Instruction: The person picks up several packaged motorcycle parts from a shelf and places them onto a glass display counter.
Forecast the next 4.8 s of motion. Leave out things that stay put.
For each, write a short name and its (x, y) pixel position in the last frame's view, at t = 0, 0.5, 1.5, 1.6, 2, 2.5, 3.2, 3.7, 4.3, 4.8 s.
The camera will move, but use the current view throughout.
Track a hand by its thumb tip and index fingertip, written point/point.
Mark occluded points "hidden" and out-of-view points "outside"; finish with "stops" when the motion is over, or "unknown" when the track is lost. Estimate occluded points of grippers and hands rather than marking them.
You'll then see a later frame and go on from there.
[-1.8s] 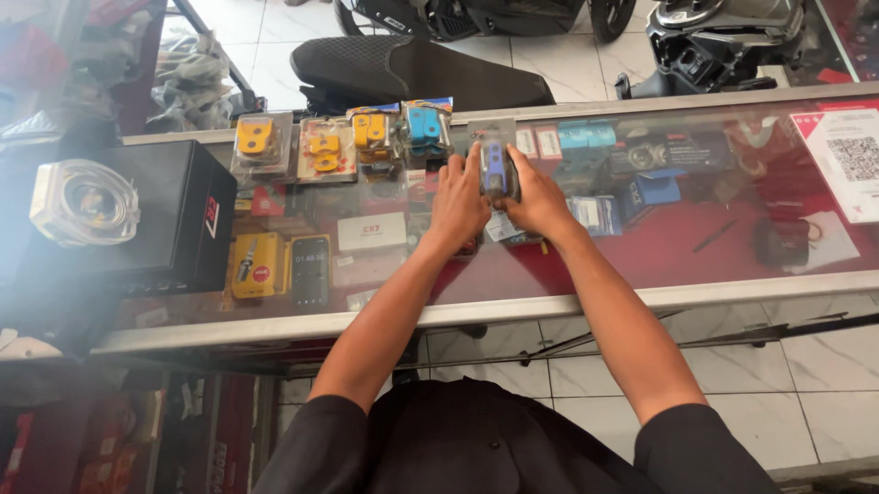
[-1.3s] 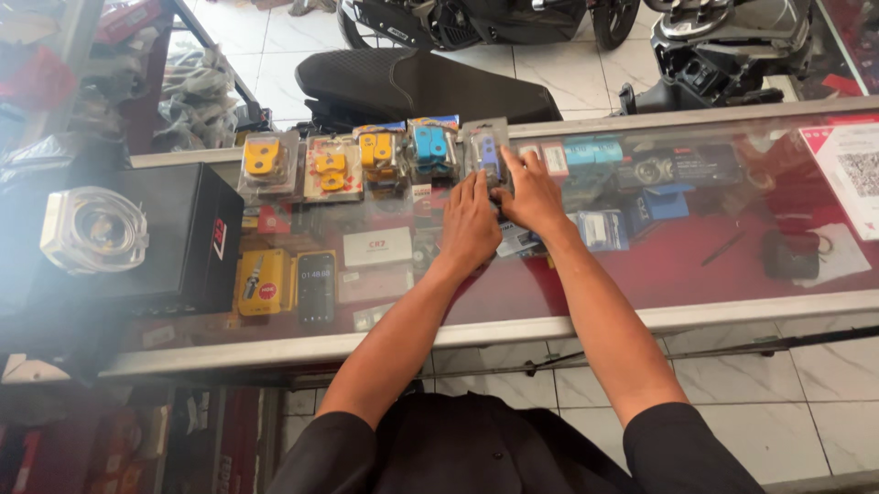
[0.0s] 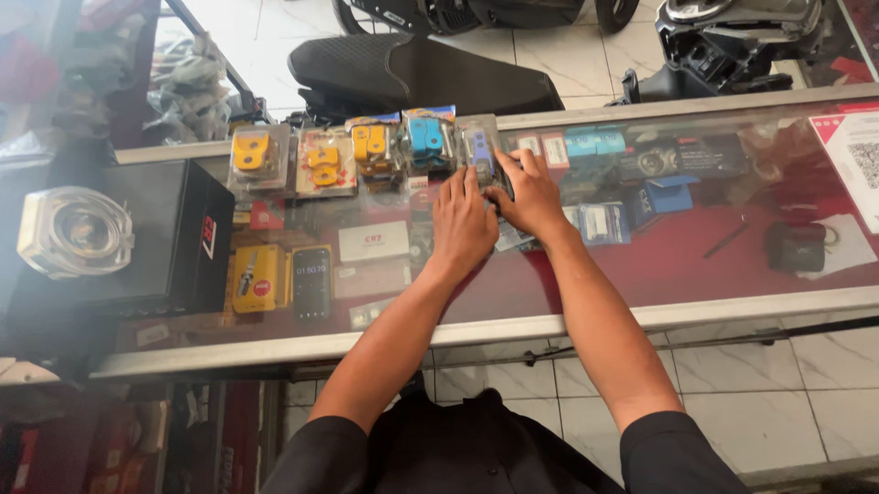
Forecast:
left hand: (490, 208)/(470, 165) (503, 214)/(490, 168) outside outside outside outside unknown
right hand: (489, 192)/(497, 152) (526, 215)/(535, 173) outside outside outside outside unknown

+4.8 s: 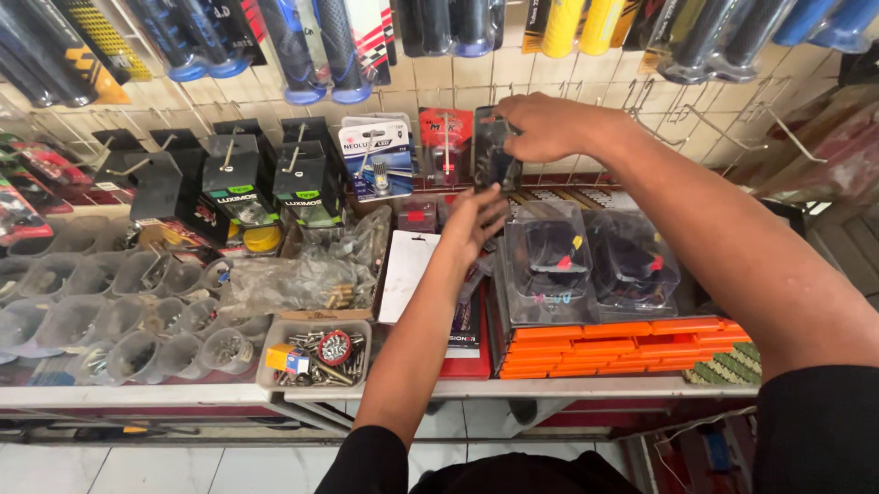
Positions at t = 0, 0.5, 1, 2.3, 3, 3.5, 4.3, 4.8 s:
black part in dark blister pack: (496, 148) (493, 173) (493, 166) (492, 167) (497, 169) (488, 177) (443, 219) (443, 218)
metal wire display hook: hidden hidden hidden (518, 126) (516, 130) (530, 127) (547, 111) (558, 101)
left hand: (495, 192)/(488, 187) (498, 208)/(487, 189) (498, 211)/(486, 191) (493, 209)/(480, 186) (493, 211)/(481, 184) (489, 218)/(475, 182) (454, 249)/(441, 224) (454, 248)/(442, 223)
right hand: (508, 143)/(496, 123) (500, 133)/(493, 107) (518, 115)/(500, 110) (521, 124)/(509, 118) (528, 124)/(518, 140) (546, 126)/(529, 122) (547, 74)/(551, 88) (553, 83)/(558, 80)

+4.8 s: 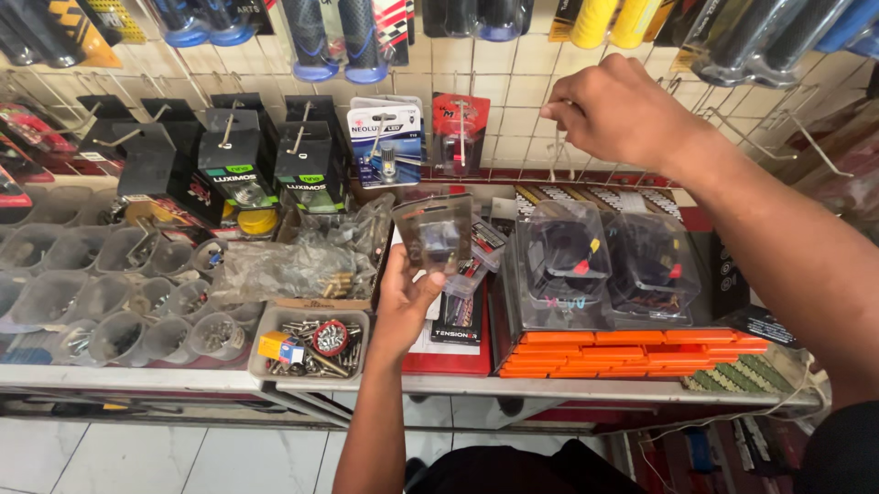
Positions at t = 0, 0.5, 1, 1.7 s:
metal wire display hook: (556, 130) (533, 130) (523, 102) (501, 134)
right hand: (552, 112)/(557, 108) (527, 104)/(544, 124) (562, 67)/(560, 97) (562, 112)/(524, 113)

